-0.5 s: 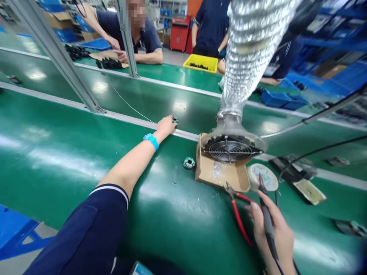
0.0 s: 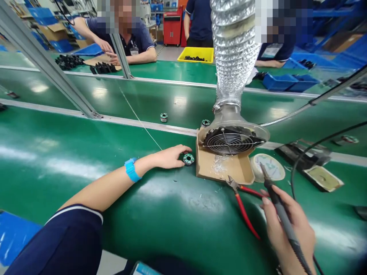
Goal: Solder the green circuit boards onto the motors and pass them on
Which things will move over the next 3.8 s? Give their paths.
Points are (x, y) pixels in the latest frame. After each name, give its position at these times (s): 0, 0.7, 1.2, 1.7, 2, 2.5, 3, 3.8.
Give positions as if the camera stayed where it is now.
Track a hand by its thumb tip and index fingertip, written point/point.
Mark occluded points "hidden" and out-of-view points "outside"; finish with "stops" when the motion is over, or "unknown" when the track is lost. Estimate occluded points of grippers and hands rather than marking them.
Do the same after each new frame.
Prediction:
soldering iron: (279, 210) (276, 216) (279, 210) (290, 236) (275, 233) (259, 227) (262, 229) (217, 206)
motor with green circuit board: (206, 123) (206, 123) (192, 119) (256, 200) (239, 219) (236, 227) (245, 225) (225, 208)
solder wire: (140, 122) (140, 122) (140, 122) (140, 122) (140, 122) (140, 122) (140, 122) (143, 131)
left hand: (183, 163)/(193, 152) (178, 152)/(185, 140) (192, 120)/(189, 117) (208, 199)/(212, 182) (218, 225)/(227, 208) (223, 239)/(226, 220) (218, 230)/(221, 206) (195, 198)/(201, 186)
right hand: (263, 199)/(271, 186) (260, 204)/(264, 196) (263, 202)/(266, 191) (260, 214)/(262, 194) (234, 213)/(245, 189) (228, 214)/(231, 191) (229, 213)/(241, 195) (212, 203)/(208, 189)

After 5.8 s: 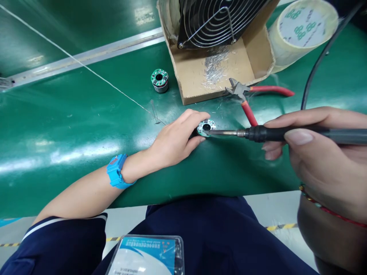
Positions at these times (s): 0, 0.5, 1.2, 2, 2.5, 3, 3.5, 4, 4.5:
soldering iron: (306, 115) (322, 93) (293, 106) (268, 135) (281, 89) (293, 96) (300, 95) (336, 140) (291, 133)
red-handled cutters: (248, 95) (248, 95) (259, 108) (236, 138) (243, 93) (248, 95) stops
motor with green circuit board: (205, 128) (207, 129) (227, 142) (205, 127) (110, 4) outside outside stops
motor with green circuit board: hidden hidden hidden hidden outside outside (129, 67) (186, 129) (223, 149)
left hand: (197, 137)/(210, 120) (200, 140)/(212, 116) (204, 147)/(233, 134) (211, 143)/(202, 123) (140, 42)/(131, 35) (126, 15)/outside (139, 75)/(133, 61) (192, 143)/(189, 123) (232, 173)/(226, 142)

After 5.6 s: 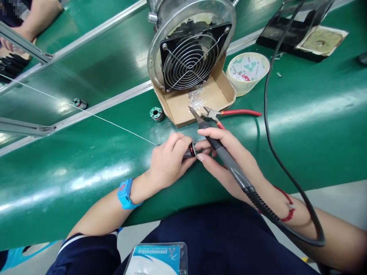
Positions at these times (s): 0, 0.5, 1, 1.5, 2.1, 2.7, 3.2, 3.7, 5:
soldering iron: (224, 155) (199, 147) (220, 152) (252, 150) (246, 150) (254, 126) (260, 110) (252, 133) hidden
red-handled cutters: (224, 116) (224, 116) (224, 116) (224, 116) (224, 116) (224, 116) (224, 116) (225, 144) (221, 118)
motor with green circuit board: (190, 150) (191, 142) (191, 142) (194, 141) (194, 141) (194, 141) (193, 144) (191, 145) (186, 147)
solder wire: (95, 115) (88, 127) (90, 116) (98, 110) (106, 114) (104, 109) (74, 109) stops
left hand: (197, 151)/(191, 143) (185, 153)/(182, 130) (185, 154)/(190, 145) (177, 148)/(180, 151) (185, 146)/(190, 138) (189, 148)/(194, 133) (190, 151)/(201, 135) (201, 157)/(196, 139) (181, 153)/(197, 133)
right hand: (200, 156)/(197, 134) (197, 144)/(186, 137) (195, 149)/(193, 133) (238, 148)/(233, 140) (234, 146)/(232, 138) unknown

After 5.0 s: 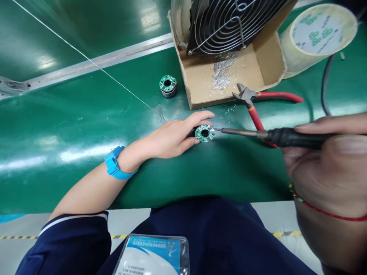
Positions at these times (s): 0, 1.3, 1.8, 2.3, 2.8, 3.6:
soldering iron: hidden (316, 105) (313, 80) (332, 95) (344, 132) (265, 142)
motor with green circuit board: (204, 134) (159, 38) (84, 7) (73, 16) stops
motor with green circuit board: hidden hidden (162, 8) (143, 2) (211, 133) (221, 149)
left hand: (190, 140)/(217, 118) (167, 88)/(165, 44) (118, 30)/(103, 11) (154, 13)/outside (219, 152)/(220, 126) (227, 164)/(224, 143)

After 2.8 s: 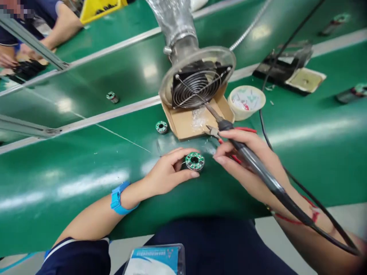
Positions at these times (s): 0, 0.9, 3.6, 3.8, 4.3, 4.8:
soldering iron: (252, 160) (225, 167) (268, 139) (259, 135) (257, 147) (251, 158)
red-handled cutters: (221, 135) (221, 135) (221, 135) (221, 135) (226, 162) (223, 168)
motor with green circuit board: (194, 161) (202, 172) (197, 157) (196, 159) (195, 163) (192, 162)
left hand: (200, 175)/(200, 156) (207, 184)/(206, 168) (196, 165)/(200, 148) (193, 165)/(203, 152) (203, 174)/(197, 157) (200, 170)/(194, 157)
right hand: (216, 158)/(216, 137) (204, 163)/(198, 151) (251, 139)/(248, 121) (230, 155)/(243, 125) (235, 169)/(235, 153) (232, 172)/(235, 161)

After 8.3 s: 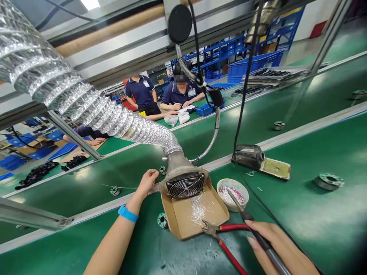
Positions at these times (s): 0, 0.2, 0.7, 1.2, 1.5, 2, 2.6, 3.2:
soldering iron: hidden (263, 239) (263, 229) (263, 222) (266, 252) outside outside outside
motor with green circuit board: (162, 170) (161, 164) (154, 175) (154, 180) (147, 215) (164, 263) outside outside
left hand: (159, 172)/(158, 171) (164, 167)/(161, 163) (160, 176)/(158, 172) (157, 179)/(156, 175) (152, 217)/(152, 209) outside/(168, 253) outside outside

